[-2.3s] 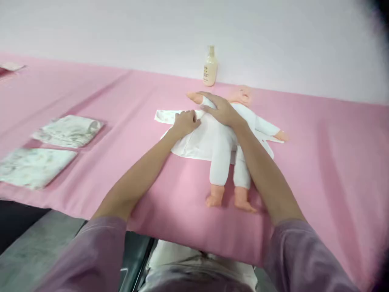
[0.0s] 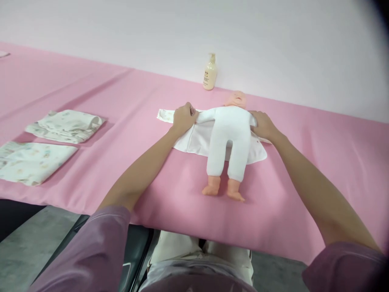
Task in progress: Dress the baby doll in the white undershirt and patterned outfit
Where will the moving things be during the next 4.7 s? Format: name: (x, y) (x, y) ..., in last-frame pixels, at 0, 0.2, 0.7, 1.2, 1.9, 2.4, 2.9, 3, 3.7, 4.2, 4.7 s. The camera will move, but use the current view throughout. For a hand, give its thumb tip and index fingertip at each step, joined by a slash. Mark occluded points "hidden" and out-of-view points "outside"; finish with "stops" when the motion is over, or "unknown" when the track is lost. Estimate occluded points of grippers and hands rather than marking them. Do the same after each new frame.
baby doll with white body: (231, 131) (222, 127) (210, 132) (212, 133) (203, 137) stops
white baby undershirt: (210, 136) (212, 133) (215, 135) (215, 135) (216, 136) (214, 135) (213, 137) (212, 136) (208, 130) stops
left hand: (194, 113)/(192, 113) (196, 111)/(193, 112) (200, 105)/(196, 108) (195, 108)/(194, 109) (234, 127)/(245, 118) (234, 128)/(235, 118) unknown
right hand: (243, 125)/(243, 115) (244, 120)/(244, 111) (230, 124)/(229, 111) (240, 136)/(243, 123) (239, 136)/(246, 123) (239, 135)/(248, 125) (233, 135)/(241, 124) (229, 134)/(237, 123) (252, 118)/(246, 120) (251, 119)/(246, 119) (238, 125)/(236, 119)

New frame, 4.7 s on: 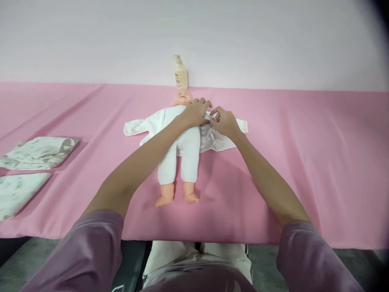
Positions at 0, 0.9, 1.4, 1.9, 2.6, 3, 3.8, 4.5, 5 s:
left hand: (205, 121)/(208, 109) (198, 112)/(202, 111) (162, 134)/(164, 128) (149, 144)/(140, 142) (142, 143)/(130, 142) unknown
right hand: (213, 121)/(210, 116) (206, 129)/(214, 133) (218, 152)/(219, 147) (222, 157)/(223, 154) (224, 151)/(223, 150) (218, 162)/(213, 155) (207, 155)/(207, 152) (206, 158)/(210, 157) (208, 155)/(209, 156)

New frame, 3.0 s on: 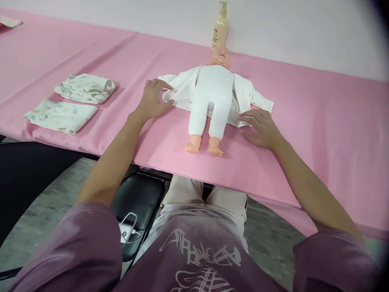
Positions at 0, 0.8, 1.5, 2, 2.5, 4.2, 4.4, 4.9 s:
white baby undershirt: (213, 97) (215, 93) (215, 94) (215, 94) (215, 95) (218, 90) stops
right hand: (242, 129)/(237, 122) (229, 124)/(230, 121) (228, 124)/(233, 125) (232, 122)/(233, 123) (254, 104)/(261, 96) (271, 103)/(268, 97) (246, 121)/(239, 113) (244, 125)/(237, 123)

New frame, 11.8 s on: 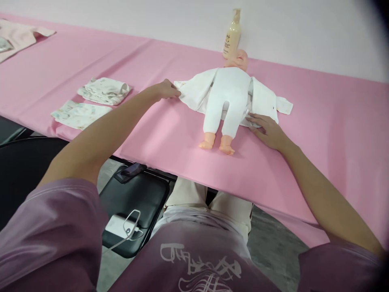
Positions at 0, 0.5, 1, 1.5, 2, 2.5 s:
right hand: (251, 127)/(244, 118) (265, 96)/(269, 84) (255, 78)/(258, 85) (258, 81)/(258, 82) (262, 79)/(261, 78) (250, 70)/(245, 82)

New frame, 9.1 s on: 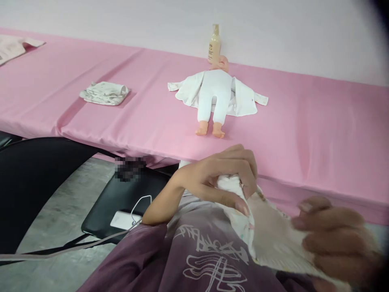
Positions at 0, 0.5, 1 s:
white garment with pastel pattern: (264, 227) (242, 205) (252, 208)
left hand: (236, 236)/(242, 201) (236, 242)/(240, 198) (262, 214)/(253, 183)
right hand: (318, 289)/(317, 273) (244, 232)/(247, 208) (264, 241)/(267, 221)

